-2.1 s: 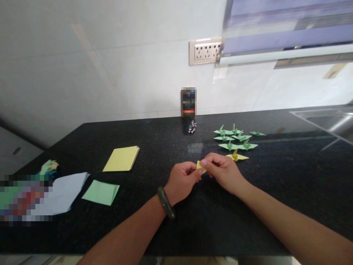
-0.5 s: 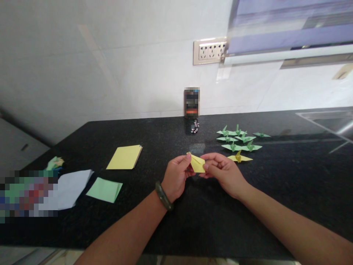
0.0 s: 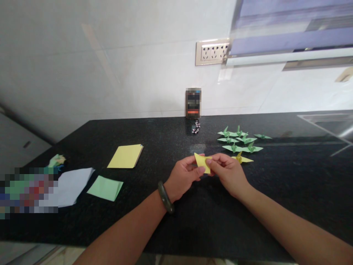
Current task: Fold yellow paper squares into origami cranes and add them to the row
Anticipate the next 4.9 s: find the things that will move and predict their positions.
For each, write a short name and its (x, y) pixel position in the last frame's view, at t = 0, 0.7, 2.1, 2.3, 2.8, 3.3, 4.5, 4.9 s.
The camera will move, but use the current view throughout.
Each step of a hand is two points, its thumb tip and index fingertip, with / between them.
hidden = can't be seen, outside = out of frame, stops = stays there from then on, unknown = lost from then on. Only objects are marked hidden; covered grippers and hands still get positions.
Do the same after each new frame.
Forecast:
left hand: (208, 169)/(206, 158) (199, 159)/(201, 157) (200, 161)/(204, 163) (200, 161)/(204, 164) (201, 163)/(205, 164) (202, 162)/(205, 165) (201, 161)/(205, 165) (203, 163)/(205, 164)

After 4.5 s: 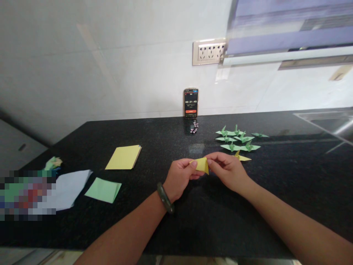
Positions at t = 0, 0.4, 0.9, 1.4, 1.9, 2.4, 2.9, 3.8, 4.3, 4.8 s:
left hand: (199, 161)/(203, 165) (201, 163)/(203, 163) (206, 169)/(206, 165) (201, 164)/(204, 159) (196, 159)/(205, 160) (198, 160)/(204, 164) (200, 161)/(202, 164) (205, 165)/(208, 165) (198, 161)/(200, 160) (200, 164)/(202, 163)
right hand: (208, 162)/(204, 162) (210, 163)/(208, 162) (206, 164)/(205, 164) (207, 166)/(195, 164) (204, 166)/(200, 163) (206, 167)/(203, 161) (205, 166)/(200, 160) (205, 162)/(204, 166) stops

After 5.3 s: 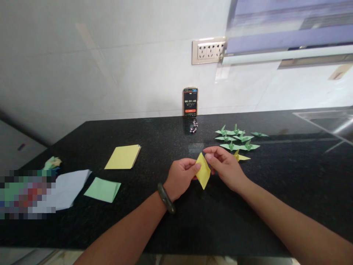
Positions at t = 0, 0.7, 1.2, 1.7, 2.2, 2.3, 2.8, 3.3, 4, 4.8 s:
partly folded yellow origami paper: (203, 171) (205, 178) (205, 178) (204, 178) (203, 164) (200, 161) (196, 168) (196, 170) (193, 170) (194, 172)
left hand: (203, 165)/(204, 167) (205, 169)/(205, 172) (206, 169)/(204, 174) (206, 171)/(205, 173) (208, 172)/(205, 165) (202, 165)/(200, 160) (195, 158)/(195, 157) (190, 155)/(192, 158) (202, 162)/(198, 164) (199, 160)/(202, 165)
right hand: (206, 156)/(204, 154) (200, 164)/(202, 169) (199, 164)/(202, 168) (200, 163)/(201, 169) (207, 155)/(208, 159) (206, 156)/(208, 161) (199, 177)/(205, 181) (201, 179)/(206, 183) (196, 177)/(205, 183) (196, 180)/(203, 185)

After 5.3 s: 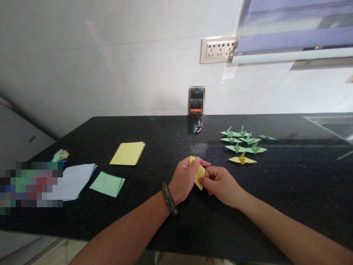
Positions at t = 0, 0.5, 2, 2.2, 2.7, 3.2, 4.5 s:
left hand: (200, 158)/(208, 165) (196, 156)/(207, 165) (178, 144)/(191, 153) (204, 159)/(200, 162) (203, 166)/(201, 166) (206, 166)/(206, 171) (208, 166)/(202, 166)
right hand: (200, 180)/(209, 185) (201, 180)/(209, 185) (204, 179)/(212, 184) (205, 178)/(212, 183) (210, 175)/(215, 179) (209, 161)/(206, 158) (206, 165)/(203, 166)

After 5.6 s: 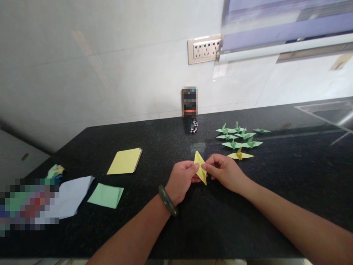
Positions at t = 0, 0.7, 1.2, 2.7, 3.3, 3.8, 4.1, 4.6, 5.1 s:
partly folded yellow origami paper: (200, 168) (204, 174) (206, 178) (202, 173) (201, 172) (196, 161) (204, 166) stops
left hand: (203, 164)/(206, 170) (212, 173)/(211, 175) (212, 176)/(213, 181) (206, 165)/(206, 173) (202, 163)/(199, 176) (197, 160)/(196, 162) (207, 169)/(205, 170) (207, 170)/(205, 171) (205, 171)/(204, 172)
right hand: (202, 166)/(207, 170) (204, 168)/(205, 170) (204, 171)/(211, 172) (202, 172)/(212, 178) (203, 177)/(212, 180) (204, 159)/(207, 164) (205, 159)/(207, 163) (209, 157)/(206, 160) (214, 150)/(210, 155)

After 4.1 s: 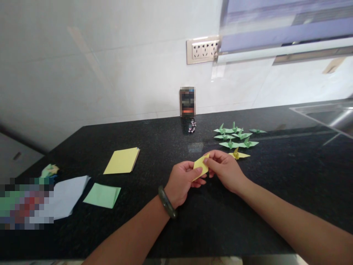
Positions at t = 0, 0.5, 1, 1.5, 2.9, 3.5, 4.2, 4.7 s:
left hand: (204, 168)/(202, 170) (204, 169)/(202, 170) (202, 171)/(201, 171) (205, 170)/(204, 171) (206, 171)/(203, 174) (201, 165)/(200, 169) (192, 153)/(204, 160) (199, 159)/(201, 163)
right hand: (202, 159)/(205, 162) (206, 156)/(204, 159) (212, 149)/(207, 155) (201, 159)/(202, 164) (215, 143)/(209, 161) (202, 160)/(207, 164) (208, 162)/(201, 160) (203, 168)/(202, 159)

